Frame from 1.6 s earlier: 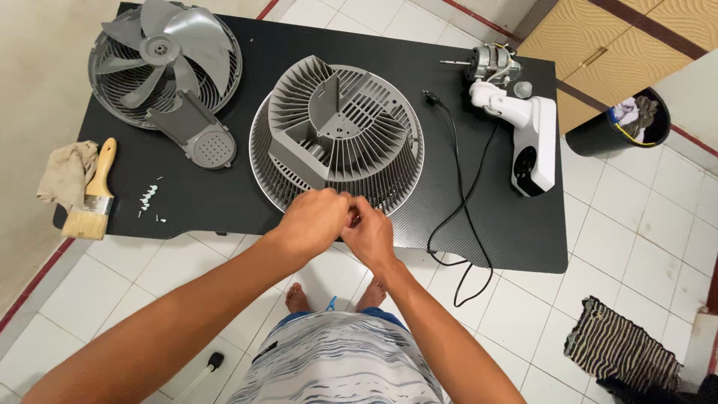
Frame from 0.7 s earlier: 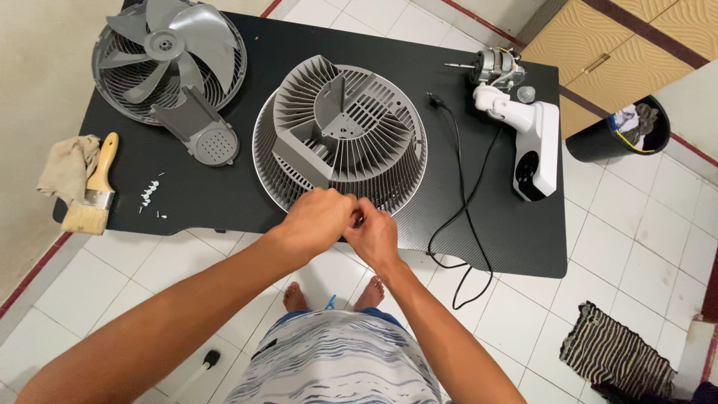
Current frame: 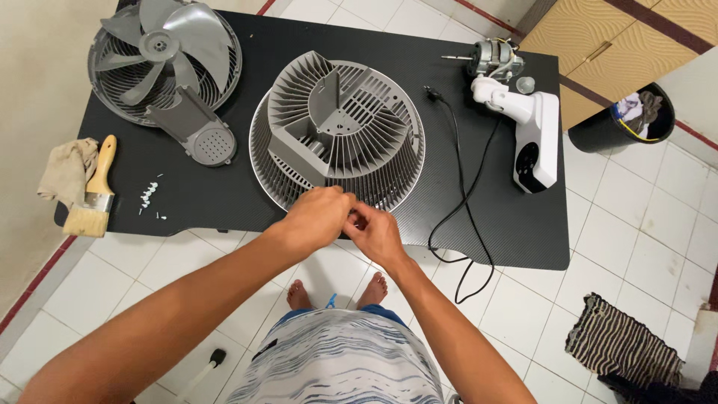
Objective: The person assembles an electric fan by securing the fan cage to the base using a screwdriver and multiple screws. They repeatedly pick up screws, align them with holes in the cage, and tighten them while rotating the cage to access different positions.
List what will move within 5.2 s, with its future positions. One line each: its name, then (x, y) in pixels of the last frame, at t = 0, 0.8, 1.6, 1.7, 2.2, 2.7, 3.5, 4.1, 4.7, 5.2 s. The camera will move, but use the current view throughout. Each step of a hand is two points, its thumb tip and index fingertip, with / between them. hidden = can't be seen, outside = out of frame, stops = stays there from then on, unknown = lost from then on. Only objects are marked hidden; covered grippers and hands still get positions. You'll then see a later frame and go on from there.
screwdriver with red-collared handle: (355, 218) (355, 213) (356, 215) (357, 216) (324, 216) (191, 187) (176, 222) (184, 219) (230, 169) (278, 182)
left hand: (342, 219)/(345, 210) (335, 220)/(343, 203) (344, 222)/(346, 205) (349, 219)/(350, 205) (330, 219)/(320, 206) (131, 166)/(150, 171) (186, 217)/(180, 219) (188, 215)/(184, 223) (238, 166)/(235, 163) (295, 157)/(296, 154)
right hand: (344, 224)/(347, 209) (340, 222)/(347, 209) (344, 222)/(352, 212) (345, 222)/(353, 214) (331, 232)/(332, 205) (346, 177)/(352, 153) (350, 184)/(358, 121) (191, 201)/(194, 199) (244, 162)/(240, 163) (403, 165)/(391, 113)

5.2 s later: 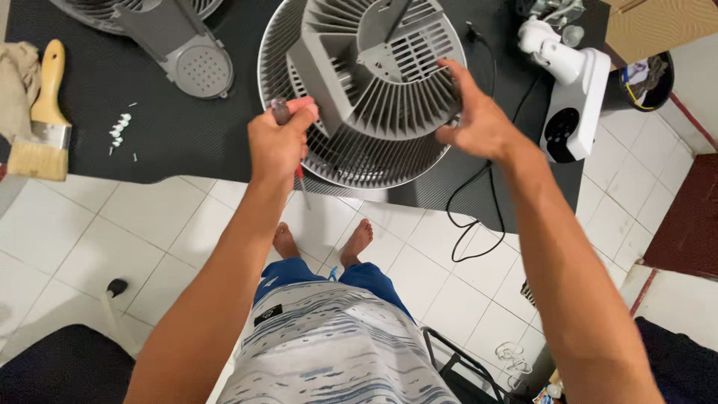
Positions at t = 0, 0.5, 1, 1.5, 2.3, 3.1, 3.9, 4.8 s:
screwdriver with red-collared handle: (288, 137) (270, 77) (318, 173) (342, 207) (299, 166) (339, 175) (373, 183) (389, 187)
small silver screw: hidden hidden hidden hidden (341, 178) (371, 184) (380, 185) (390, 186)
left hand: (313, 107)/(312, 102) (297, 50)/(296, 47) (349, 161)/(347, 150) (364, 205)/(360, 197) (239, 134)/(271, 171) (286, 129)/(313, 163) (388, 172)/(378, 170) (408, 180)/(393, 175)
right hand: (444, 136)/(441, 65) (413, 145)/(432, 73) (377, 189)/(362, 186) (370, 200)/(358, 205) (356, 190)/(347, 189) (370, 188)/(359, 183) (373, 182)/(370, 181) (373, 182)/(368, 185)

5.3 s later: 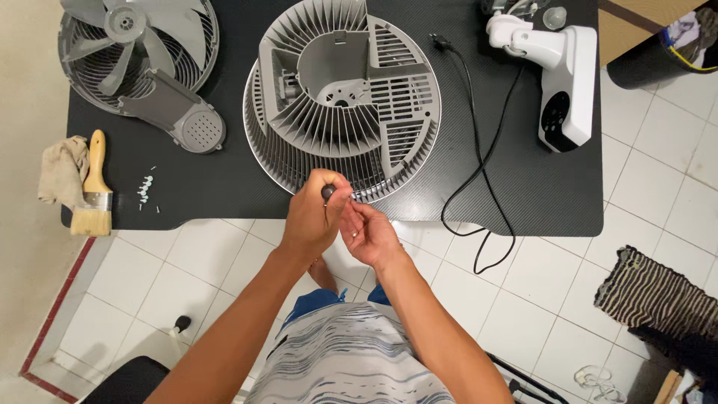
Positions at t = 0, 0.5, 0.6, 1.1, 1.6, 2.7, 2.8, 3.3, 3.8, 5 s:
screwdriver with red-collared handle: (330, 193) (337, 197) (338, 197) (360, 206) (359, 210) (357, 211) (359, 208) (360, 199) (358, 206) (358, 209)
left hand: (348, 188)/(339, 183) (356, 195)/(344, 189) (355, 196)/(342, 187) (338, 207)/(352, 186) (350, 210)/(355, 205) (355, 208)/(352, 195) (358, 211)/(350, 194) (355, 200)/(340, 189) (347, 210)/(350, 198) (347, 208)/(345, 196)
right hand: (356, 204)/(352, 203) (359, 211)/(352, 211) (369, 215)/(359, 212) (349, 208)/(351, 198) (343, 206)/(350, 194) (347, 209)/(354, 200) (349, 205)/(354, 195) (348, 201)/(358, 191) (350, 208)/(354, 195) (346, 208)/(350, 193)

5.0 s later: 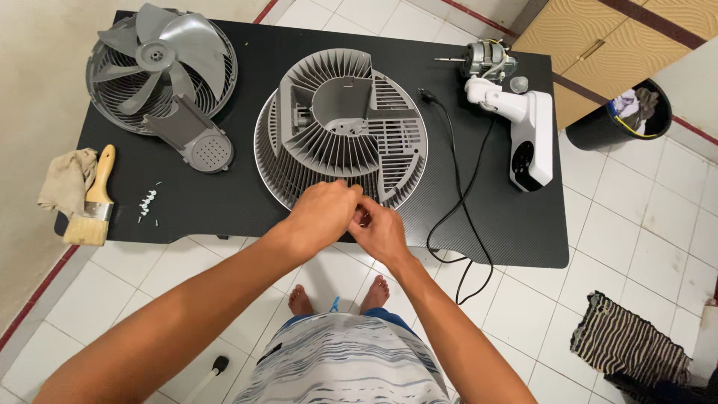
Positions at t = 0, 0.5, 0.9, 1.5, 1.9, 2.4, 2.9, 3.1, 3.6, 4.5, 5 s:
left hand: (351, 215)/(350, 204) (352, 214)/(352, 207) (351, 215)/(346, 204) (350, 215)/(351, 207) (340, 219)/(347, 209) (350, 217)/(353, 204) (350, 219)/(357, 205) (355, 212)/(352, 200) (361, 219)/(352, 211) stops
right hand: (348, 218)/(352, 205) (348, 220)/(351, 203) (350, 211)/(356, 210) (346, 222)/(353, 207) (347, 214)/(352, 204) (348, 221)/(358, 217) (353, 218)/(363, 216) (357, 221)/(369, 214) (356, 230)/(372, 228) (353, 221)/(361, 218) (354, 225)/(363, 219)

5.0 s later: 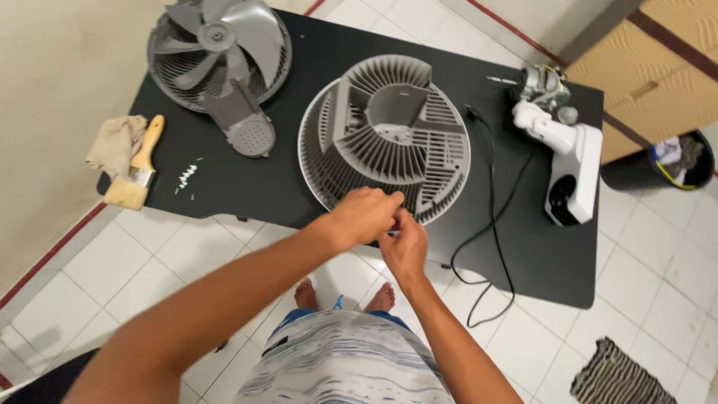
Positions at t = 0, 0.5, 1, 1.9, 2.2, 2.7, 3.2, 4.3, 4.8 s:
gray round fan cage housing: (384, 143) (384, 143) (384, 143) (378, 135) (375, 131) (368, 114) (376, 120) stops
screwdriver with red-collared handle: (394, 222) (213, 178) (191, 221) (301, 190) (306, 183) (285, 123) (300, 110) (328, 194) (313, 172)
small silver screw: (192, 196) (192, 196) hidden hidden hidden hidden hidden (360, 216) (361, 208)
left hand: (393, 223)/(391, 208) (225, 174)/(223, 172) (206, 198)/(193, 200) (314, 172)/(315, 179) (317, 162)/(317, 168) (297, 111)/(291, 117) (314, 97)/(307, 101) (333, 184)/(344, 191) (270, 141)/(295, 162)
right hand: (378, 225)/(388, 221) (246, 218)/(251, 194) (266, 219)/(275, 204) (444, 173)/(437, 152) (426, 191)/(417, 166) (392, 203)/(381, 179) (404, 197)/(407, 171) (365, 211)/(356, 212) (364, 205)/(348, 199)

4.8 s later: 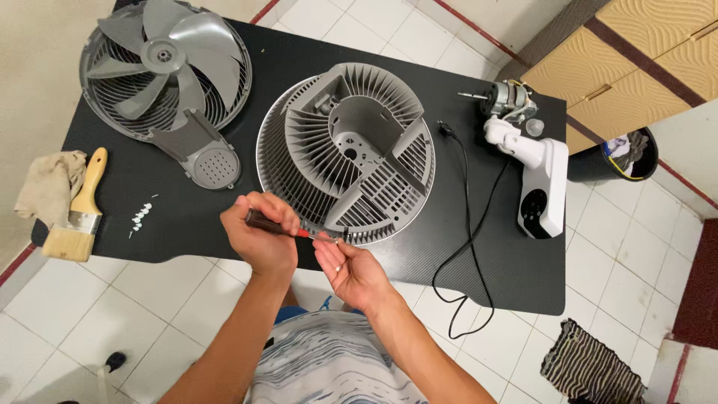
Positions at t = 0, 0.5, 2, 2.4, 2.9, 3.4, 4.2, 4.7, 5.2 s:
screwdriver with red-collared handle: (286, 229) (304, 233) (327, 226) (338, 230) (346, 229) (346, 230) (350, 233) (360, 234) (362, 238)
left hand: (236, 200)/(266, 219) (268, 204)/(295, 226) (348, 229)/(336, 220) (353, 234)/(342, 224) (364, 232)/(349, 220) (361, 234)/(348, 222) (359, 239)/(355, 221) (354, 245)/(358, 221) (361, 243)/(358, 225)
right hand: (341, 241)/(325, 237) (345, 239)/(331, 237) (352, 235)/(345, 233) (349, 236)/(344, 236) (362, 250)/(352, 245) (369, 254)/(359, 248) (375, 245)/(365, 239) (344, 236)/(346, 219) (347, 238)/(349, 224)

